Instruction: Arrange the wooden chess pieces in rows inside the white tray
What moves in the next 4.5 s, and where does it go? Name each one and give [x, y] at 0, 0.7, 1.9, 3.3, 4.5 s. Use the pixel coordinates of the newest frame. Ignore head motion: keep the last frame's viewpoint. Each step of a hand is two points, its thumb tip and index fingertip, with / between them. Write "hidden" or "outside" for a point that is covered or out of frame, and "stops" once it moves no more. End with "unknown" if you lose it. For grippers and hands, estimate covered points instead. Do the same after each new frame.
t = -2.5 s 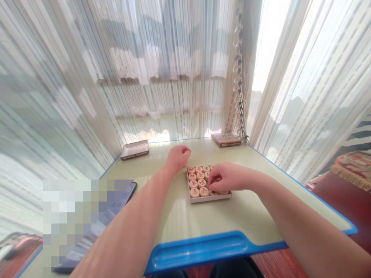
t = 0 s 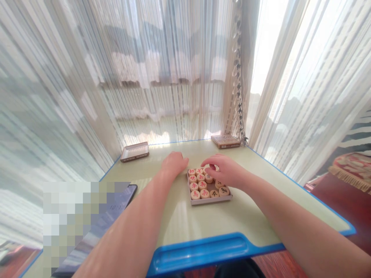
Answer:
round wooden chess piece: hidden [185, 164] [206, 157] [209, 163] [214, 186]
left hand: [186, 159]/[182, 161] [187, 166]/[186, 163] [208, 159]/[206, 151] [209, 160]/[208, 163] [198, 150]/[198, 154]
right hand: [208, 169]/[202, 168] [207, 169]/[202, 164] [209, 160]/[206, 157] [210, 166]/[210, 163] [217, 190]/[214, 191]

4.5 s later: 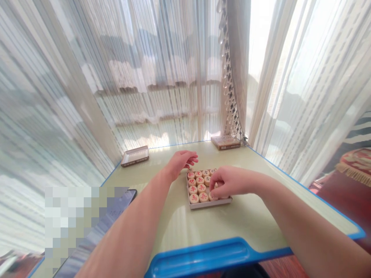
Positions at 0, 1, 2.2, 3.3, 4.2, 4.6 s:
left hand: [196, 153]/[197, 157] [197, 155]/[197, 159] [191, 179]/[196, 154] [190, 180]/[198, 160] [191, 184]/[199, 162] [194, 178]/[199, 163]
right hand: [216, 194]/[213, 194] [214, 191]/[214, 192] [202, 182]/[195, 183] [202, 186]/[195, 188] [203, 183]/[197, 185] [214, 165]/[211, 168]

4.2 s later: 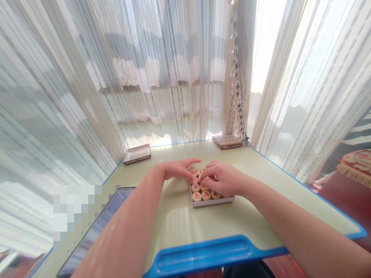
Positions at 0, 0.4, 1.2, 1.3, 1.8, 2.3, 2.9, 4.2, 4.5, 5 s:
left hand: [194, 182]/[201, 161] [196, 176]/[201, 161] [192, 161]/[196, 157] [191, 161]/[195, 158] [193, 163]/[197, 159] [193, 163]/[197, 160] [193, 165]/[198, 160] stops
right hand: [206, 181]/[200, 183] [216, 164]/[213, 166] [218, 170]/[216, 171] [218, 170]/[215, 171] [218, 169]/[214, 170] [217, 170]/[213, 170] [218, 167]/[215, 168] [216, 166]/[214, 168] [218, 165]/[215, 167] [220, 164]/[217, 166]

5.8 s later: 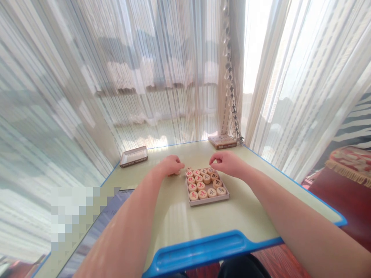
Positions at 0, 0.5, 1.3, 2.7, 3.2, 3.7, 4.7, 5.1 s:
round wooden chess piece: [180, 170] [180, 165] [203, 159] [206, 161] [207, 180] [209, 181] [209, 185] [209, 185]
left hand: [182, 168]/[180, 167] [184, 163]/[183, 162] [203, 160]/[202, 160] [205, 160]/[204, 162] [187, 150]/[187, 153] [193, 154]/[193, 156] [191, 159]/[190, 158] [190, 166]/[190, 166]
right hand: [214, 164]/[212, 166] [213, 164]/[210, 165] [206, 163]/[204, 158] [207, 164]/[204, 161] [211, 188]/[207, 181] [211, 187]/[207, 181] [210, 173]/[207, 175] [211, 166]/[208, 169]

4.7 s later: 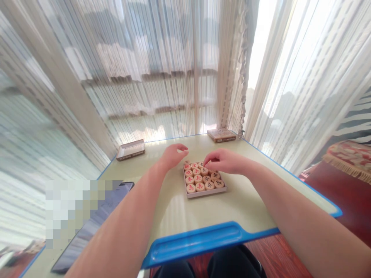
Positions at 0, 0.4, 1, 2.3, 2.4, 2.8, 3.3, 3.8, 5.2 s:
round wooden chess piece: [187, 163] [186, 160] [181, 157] [205, 154] [205, 158] [206, 175] [208, 175] [207, 175] [208, 178]
left hand: [189, 153]/[188, 152] [188, 159]/[188, 160] [181, 159]/[183, 157] [206, 157]/[202, 141] [205, 154]/[203, 144] [198, 150]/[197, 146] [197, 150]/[198, 147] [194, 146]/[198, 145] [197, 157]/[197, 154]
right hand: [209, 167]/[205, 169] [209, 160]/[206, 162] [208, 159]/[205, 161] [204, 159]/[204, 155] [206, 163]/[204, 158] [210, 181]/[207, 174] [210, 180]/[207, 175] [212, 176]/[207, 176] [213, 183]/[209, 183]

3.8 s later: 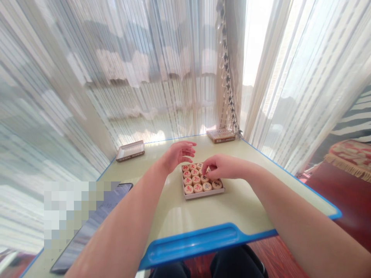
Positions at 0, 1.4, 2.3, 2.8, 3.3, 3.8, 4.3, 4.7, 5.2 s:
left hand: [191, 148]/[195, 146] [195, 158]/[195, 155] [194, 179]/[196, 158] [196, 176]/[196, 160] [198, 173]/[197, 161] [201, 171]/[196, 163] [202, 178]/[198, 162] [202, 179]/[199, 164] [195, 180]/[198, 165]
right hand: [210, 178]/[204, 178] [210, 185]/[206, 184] [205, 180]/[200, 182] [210, 172]/[202, 174] [208, 170]/[203, 170] [204, 172]/[205, 172] [208, 175]/[205, 175] [209, 176]/[206, 177] [210, 183]/[204, 184]

